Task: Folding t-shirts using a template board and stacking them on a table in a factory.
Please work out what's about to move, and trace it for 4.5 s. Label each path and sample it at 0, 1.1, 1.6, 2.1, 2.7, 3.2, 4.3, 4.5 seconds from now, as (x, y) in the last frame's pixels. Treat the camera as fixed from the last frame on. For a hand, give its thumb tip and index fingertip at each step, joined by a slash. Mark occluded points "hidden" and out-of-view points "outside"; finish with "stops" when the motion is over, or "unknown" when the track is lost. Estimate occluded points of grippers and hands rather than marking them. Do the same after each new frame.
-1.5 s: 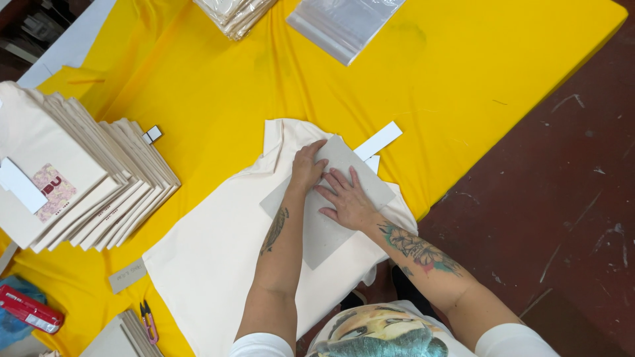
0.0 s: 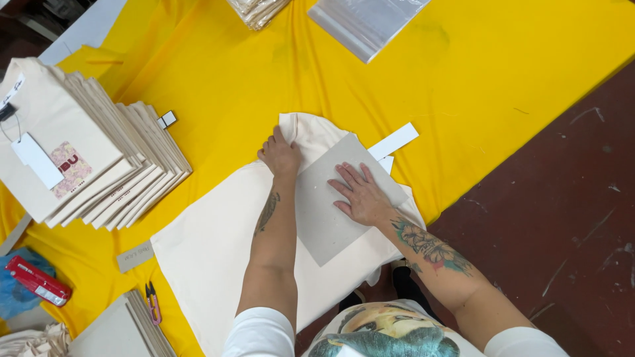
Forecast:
cream FUBU t-shirt: (278, 233) (294, 259) (287, 257) (296, 254) (293, 257) (304, 257) (283, 249) (283, 246)
grey cardboard template board: (342, 200) (345, 234) (345, 234) (345, 234) (345, 234) (345, 234) hidden hidden
left hand: (291, 145)/(282, 133) (277, 218)/(282, 206) (187, 328)/(189, 316) (182, 283)/(175, 286) (345, 143)/(334, 139) (338, 158)/(336, 149) (330, 222)/(336, 216) (316, 208)/(332, 195)
right hand: (332, 204)/(330, 183) (336, 198)/(349, 202) (343, 197)/(333, 184) (341, 212)/(337, 185) (345, 213)/(343, 182) (346, 205)/(345, 177) (354, 180)/(355, 189) (366, 215)/(357, 194)

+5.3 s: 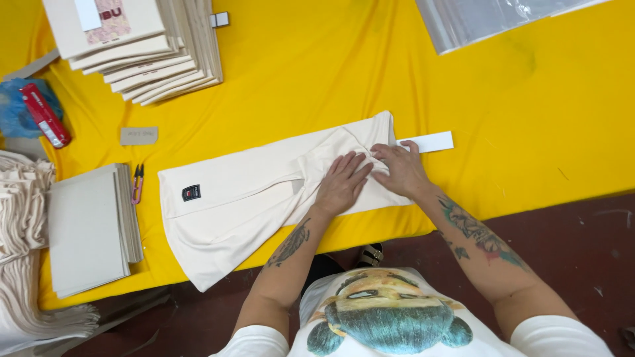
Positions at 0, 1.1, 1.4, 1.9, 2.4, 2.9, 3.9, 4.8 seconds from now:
left hand: (367, 179)/(373, 164) (170, 222)/(171, 226) (165, 216)/(159, 204) (312, 180)/(305, 180) (317, 157)/(311, 139) (358, 173)/(362, 165) (360, 152)/(360, 149) (186, 210)/(160, 207)
right hand: (372, 174)/(372, 152) (367, 149)/(370, 149) (365, 148)/(369, 149) (371, 149)/(374, 148) (369, 160)/(373, 154) (374, 147)/(374, 145) (380, 146)/(381, 145) (315, 184)/(341, 168)

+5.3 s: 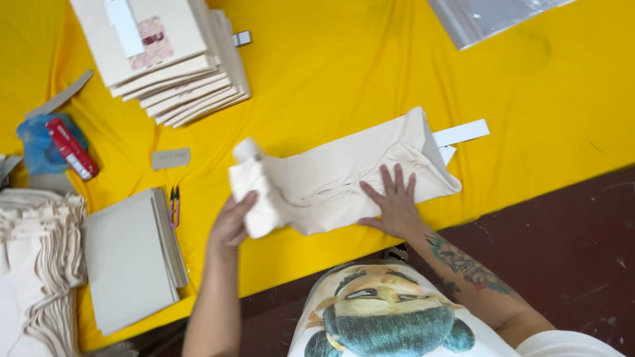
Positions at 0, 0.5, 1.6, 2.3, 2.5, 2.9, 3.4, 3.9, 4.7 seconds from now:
cream FUBU t-shirt: (342, 183) (384, 159) (411, 156) (412, 159) (410, 161) (417, 141) (368, 188) (358, 183) (365, 182)
left hand: (258, 193)/(261, 179) (459, 152)/(440, 139) (397, 192)/(388, 167) (346, 178)/(335, 164) (345, 171)/(336, 165) (405, 146)/(398, 137) (307, 218)/(329, 216) (302, 200)/(301, 202) (350, 204)/(341, 189)
right hand: (356, 223)/(360, 184) (357, 222)/(369, 189) (485, 150)/(492, 155) (410, 165)/(424, 140) (414, 160)/(428, 138) (457, 132)/(445, 115) (452, 155)/(442, 152) (415, 170)/(424, 159) (422, 209)/(421, 202)

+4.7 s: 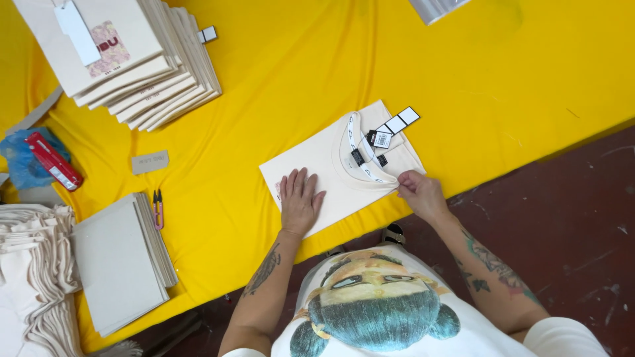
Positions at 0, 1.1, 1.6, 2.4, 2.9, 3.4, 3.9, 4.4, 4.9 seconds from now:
cream FUBU t-shirt: (339, 169) (338, 172) (335, 177) (340, 178) (336, 184) (327, 184) stops
left hand: (325, 192)/(316, 177) (355, 148)/(351, 137) (338, 153)/(340, 148) (317, 148)/(318, 142) (345, 128)/(344, 131) (339, 122)/(342, 128) (365, 185)/(372, 180) (366, 192)/(368, 191) (377, 201)/(377, 200)
right hand: (398, 191)/(398, 185) (396, 144)/(409, 135) (391, 148)/(397, 141) (384, 143)/(390, 131) (373, 154)/(369, 125) (355, 144)/(346, 138) (350, 142)/(346, 132) (379, 167)/(355, 139) (373, 188)/(353, 167)

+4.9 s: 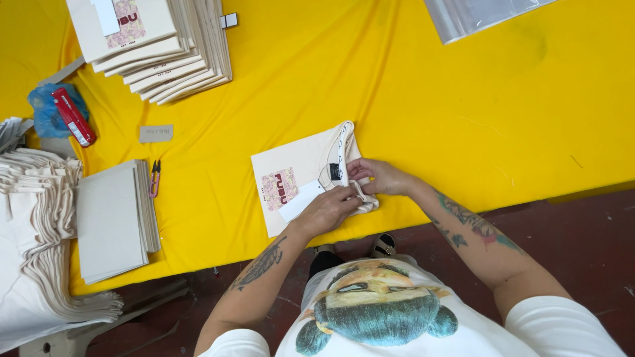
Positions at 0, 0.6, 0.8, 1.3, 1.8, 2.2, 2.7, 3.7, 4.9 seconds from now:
cream FUBU t-shirt: (310, 180) (307, 179) (306, 179) (309, 184) (311, 177) (314, 176) (310, 175) (316, 178) (345, 189)
left hand: (357, 207)/(358, 206) (354, 208)/(360, 206) (362, 206)/(367, 203) (344, 131)/(338, 127) (353, 123)/(357, 117) (357, 118)/(361, 117) (360, 193)/(368, 190) (266, 167)/(257, 158) (334, 145)/(334, 137)
right hand: (360, 194)/(345, 169) (359, 199)/(357, 195) (342, 200)/(342, 189) (343, 184)/(334, 161) (337, 172)/(337, 160) (337, 172)/(335, 161) (372, 198)/(355, 168) (361, 185)/(369, 174) (288, 231)/(291, 194)

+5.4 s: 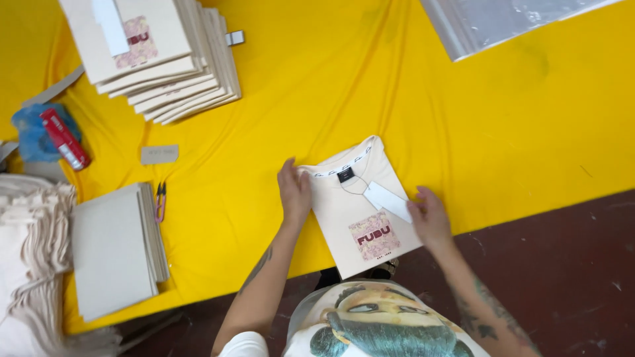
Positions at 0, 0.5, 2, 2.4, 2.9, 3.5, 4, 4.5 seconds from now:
cream FUBU t-shirt: (362, 208) (343, 198) (119, 82) stops
left hand: (303, 173)/(292, 160) (311, 213)/(298, 196) (38, 228)/(28, 223) outside (40, 304)/(35, 305) (32, 312)/(24, 311) (31, 312)/(29, 312) (1, 320)/outside
right hand: (408, 204)/(417, 188) (358, 195)/(366, 176) (352, 200)/(350, 187) (266, 300)/(266, 286) (87, 352)/(89, 341) (67, 265)/(72, 265) (11, 283)/(4, 280) outside

